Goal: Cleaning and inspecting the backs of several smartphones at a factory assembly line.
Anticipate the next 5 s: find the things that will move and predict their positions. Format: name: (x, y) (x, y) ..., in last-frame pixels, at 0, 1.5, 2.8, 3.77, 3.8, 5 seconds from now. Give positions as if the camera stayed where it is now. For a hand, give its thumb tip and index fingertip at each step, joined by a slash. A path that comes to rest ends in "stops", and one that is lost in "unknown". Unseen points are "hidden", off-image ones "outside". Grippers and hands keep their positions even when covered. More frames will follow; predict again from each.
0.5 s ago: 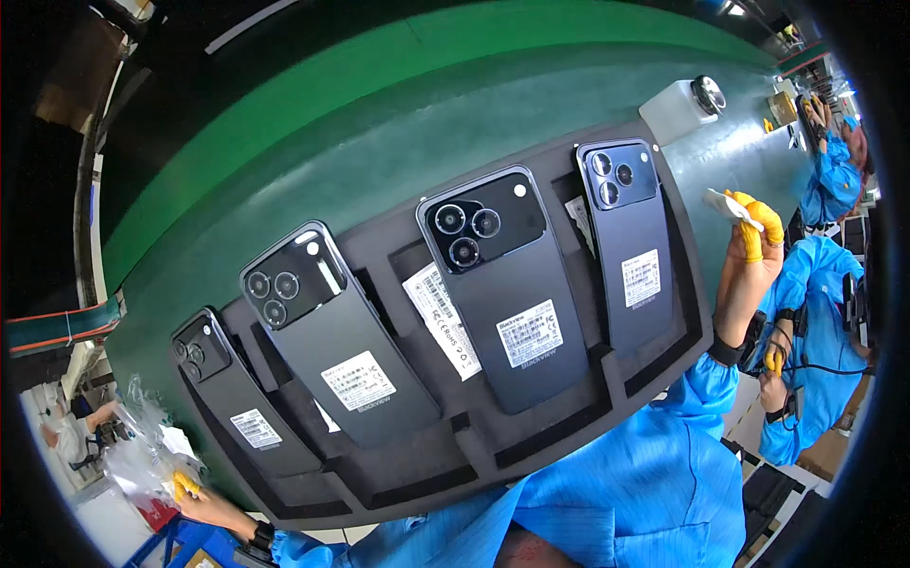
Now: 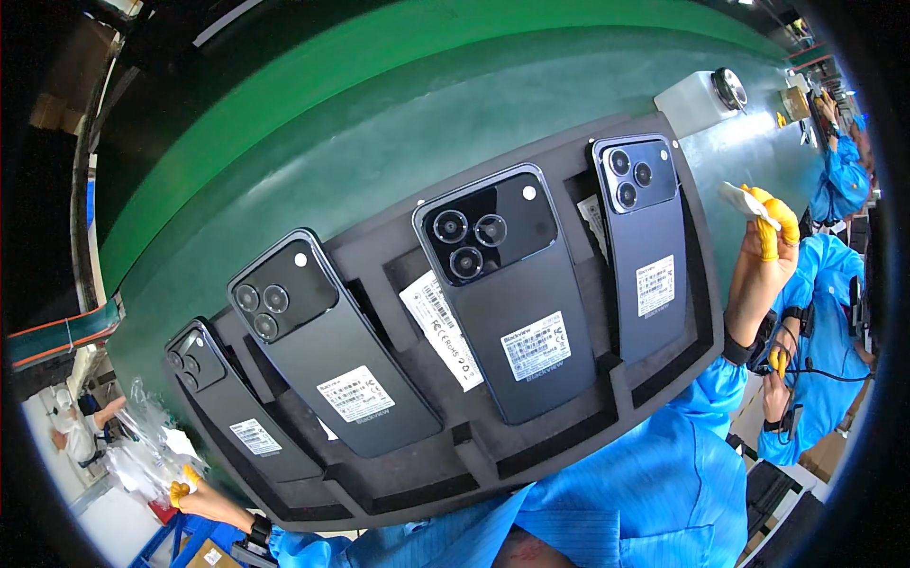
white cleaning wipe: (745, 202) (418, 219) (540, 246) (493, 205) (502, 200) (465, 242)
left hand: (180, 468)/(175, 484) (509, 444)/(516, 423) (511, 446)/(521, 422) (507, 448)/(521, 422) (507, 449)/(522, 422) (501, 452)/(516, 425)
right hand: (762, 222)/(767, 203) (486, 245)/(478, 230) (593, 272)/(553, 271) (556, 225)/(514, 224) (563, 218)/(520, 218) (523, 324)/(530, 315)

